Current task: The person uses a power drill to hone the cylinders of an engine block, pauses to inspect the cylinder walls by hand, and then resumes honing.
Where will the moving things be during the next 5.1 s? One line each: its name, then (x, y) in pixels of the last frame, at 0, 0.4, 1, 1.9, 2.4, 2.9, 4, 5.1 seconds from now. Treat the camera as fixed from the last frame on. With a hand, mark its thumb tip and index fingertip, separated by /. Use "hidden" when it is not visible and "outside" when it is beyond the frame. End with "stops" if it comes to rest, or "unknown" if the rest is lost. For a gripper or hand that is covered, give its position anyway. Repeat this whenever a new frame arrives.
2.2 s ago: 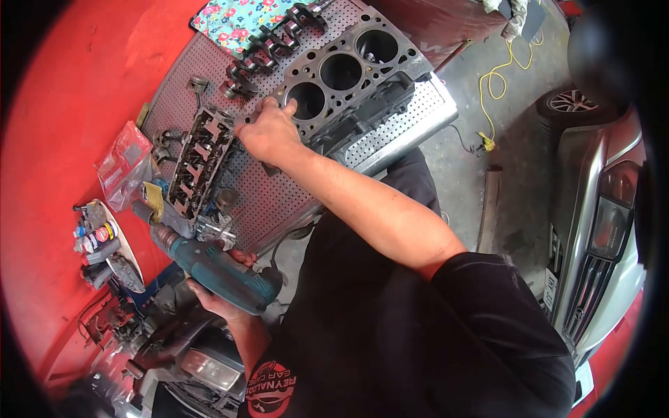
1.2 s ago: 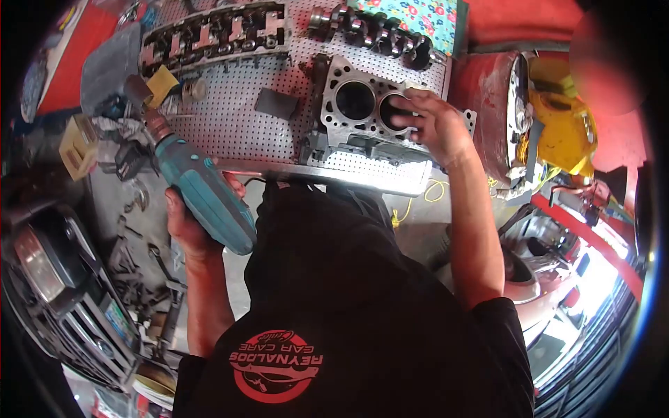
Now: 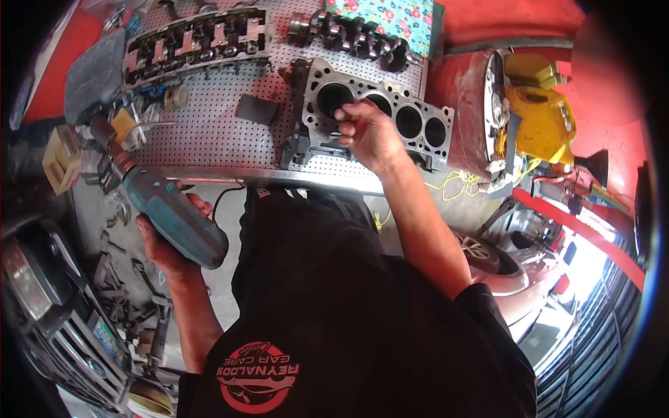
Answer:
teal power drill with honing attachment: (165, 211) (169, 201) (173, 198) (270, 207) (285, 203) (240, 208) (170, 237) (217, 217)
left hand: (131, 223)/(174, 180) (131, 212)/(179, 173) (137, 208)/(185, 173) (235, 201)/(279, 163) (265, 205)/(290, 168) (197, 216)/(252, 170) (141, 254)/(180, 207) (161, 213)/(239, 168)
right hand: (347, 106)/(353, 104) (348, 104)/(356, 105) (351, 111)/(357, 107) (345, 163)/(353, 142) (345, 113)/(351, 97) (362, 150)/(377, 122) (415, 158)/(401, 132) (309, 210)/(323, 156)

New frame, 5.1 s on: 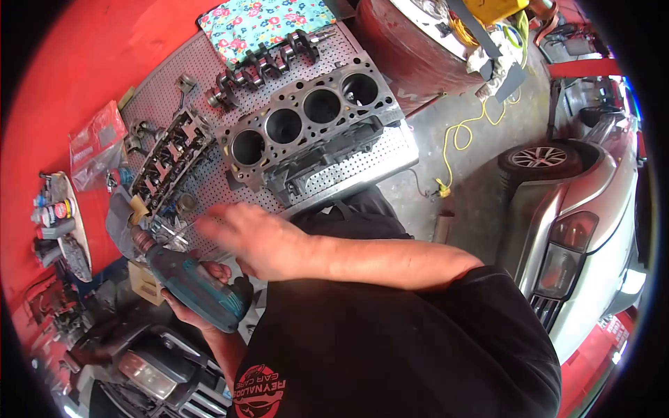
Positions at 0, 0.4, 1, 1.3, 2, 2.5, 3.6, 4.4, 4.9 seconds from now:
teal power drill with honing attachment: (190, 285) (256, 257) (337, 251) (287, 239) (206, 161) (211, 134) (226, 121) (228, 116) (224, 112)
left hand: (158, 296)/(189, 252) (217, 314)/(234, 239) (352, 335)/(300, 275) (350, 335)/(286, 296) (189, 228)/(187, 213) (180, 196)/(182, 179) (188, 174)/(192, 161) (190, 168)/(192, 155) (186, 162)/(190, 148)
right hand: (237, 256)/(203, 225) (308, 297)/(292, 317) (400, 300)/(395, 302) (318, 253)/(294, 245) (225, 182)/(205, 130) (230, 141)/(232, 88) (240, 117)/(243, 84) (242, 116)/(249, 76) (236, 110)/(245, 76)

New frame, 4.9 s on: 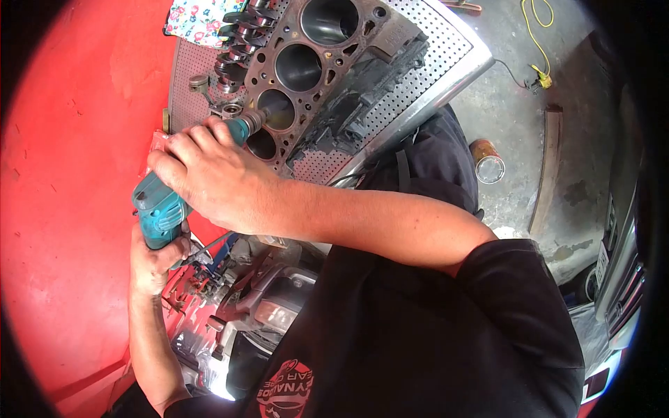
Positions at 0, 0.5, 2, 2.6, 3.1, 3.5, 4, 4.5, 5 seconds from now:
teal power drill with honing attachment: (180, 186) (171, 195) (192, 184) (207, 174) (204, 175) (181, 207) (197, 184) (222, 158) (249, 132)
left hand: (182, 243)/(181, 224) (178, 253)/(175, 230) (197, 242)/(197, 227) (213, 228)/(213, 220) (210, 230)/(211, 220) (191, 263)/(188, 246) (204, 242)/(204, 232) (230, 203)/(230, 196) (244, 183)/(244, 172)
right hand: (182, 185)/(161, 156) (175, 192)/(150, 164) (198, 184)/(172, 152) (217, 173)/(188, 144) (209, 179)/(185, 146) (178, 213)/(157, 179) (197, 188)/(174, 156) (236, 153)/(208, 118) (352, 8)/outside

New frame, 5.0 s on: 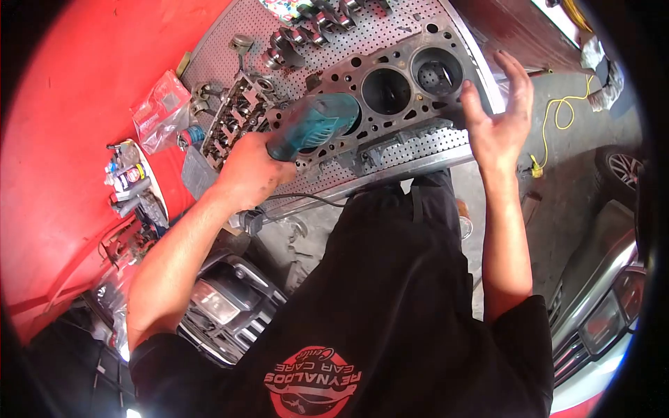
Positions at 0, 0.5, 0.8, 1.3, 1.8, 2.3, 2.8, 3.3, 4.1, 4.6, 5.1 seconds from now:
teal power drill with honing attachment: (311, 123) (282, 138) (261, 157) (240, 174) (249, 163) (256, 158) (259, 155) (236, 173) (268, 150) (288, 135) (305, 126)
left hand: (288, 171)/(284, 159) (264, 193)/(263, 184) (240, 219)/(242, 209) (219, 247)/(224, 216) (231, 232)/(232, 217) (237, 222)/(240, 210) (242, 217)/(246, 207) (223, 239)/(225, 223) (251, 209)/(252, 201) (272, 189)/(273, 180) (287, 176)/(290, 172)
right hand: (469, 83)/(498, 54) (302, 159)/(313, 90) (282, 155)/(278, 107) (259, 169)/(245, 125) (272, 160)/(259, 114) (277, 156)/(269, 107) (277, 163)/(274, 108) (261, 163)/(244, 122) (292, 146)/(287, 104) (311, 137)/(313, 91) (322, 141)/(332, 90)

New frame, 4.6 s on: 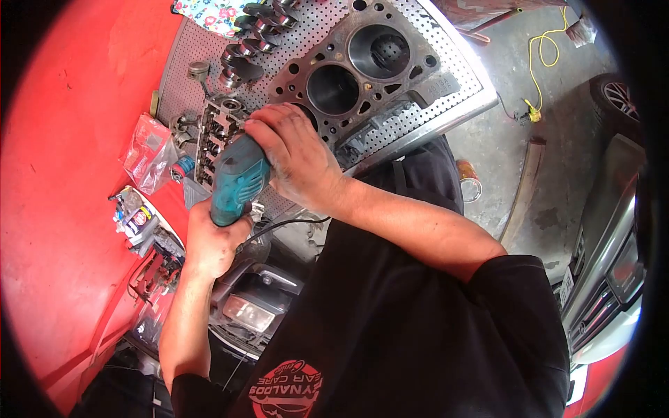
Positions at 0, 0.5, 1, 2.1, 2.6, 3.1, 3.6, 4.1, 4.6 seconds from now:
teal power drill with honing attachment: (245, 167) (260, 152) (257, 153) (212, 216) (221, 203) (231, 190) (241, 179) (254, 161) (260, 152)
left hand: (247, 221)/(247, 211) (259, 203)/(261, 198) (257, 204)/(260, 198) (222, 275)/(222, 262) (230, 258)/(232, 246) (239, 242)/(240, 233) (248, 230)/(250, 221) (260, 210)/(262, 202) (264, 202)/(266, 195)
right hand: (268, 161)/(248, 123) (283, 159)/(271, 110) (281, 152)/(270, 109) (224, 213)/(201, 179) (239, 196)/(212, 163) (253, 185)/(228, 151) (260, 176)/(242, 136) (276, 159)/(260, 119) (284, 161)/(271, 110)

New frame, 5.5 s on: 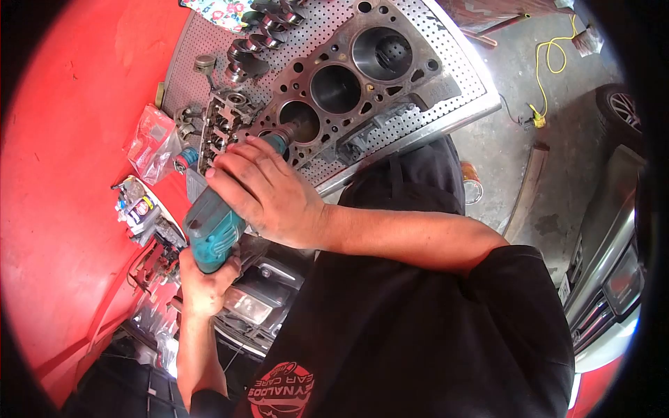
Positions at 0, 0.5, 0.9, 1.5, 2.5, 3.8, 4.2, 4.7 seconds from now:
teal power drill with honing attachment: (224, 208) (210, 227) (216, 218) (226, 206) (255, 159) (200, 208) (199, 214) (217, 189)
left hand: (235, 258)/(234, 249) (224, 280)/(223, 268) (228, 272)/(228, 261) (236, 259)/(235, 248) (259, 207)/(262, 200) (204, 262)/(190, 236) (201, 268)/(191, 239) (215, 241)/(211, 218)
right hand: (240, 203)/(212, 172) (221, 227)/(194, 196) (230, 213)/(199, 184) (242, 199)/(213, 168) (275, 155)/(259, 115) (195, 233)/(188, 213) (198, 236)/(189, 220) (214, 199)/(212, 180)

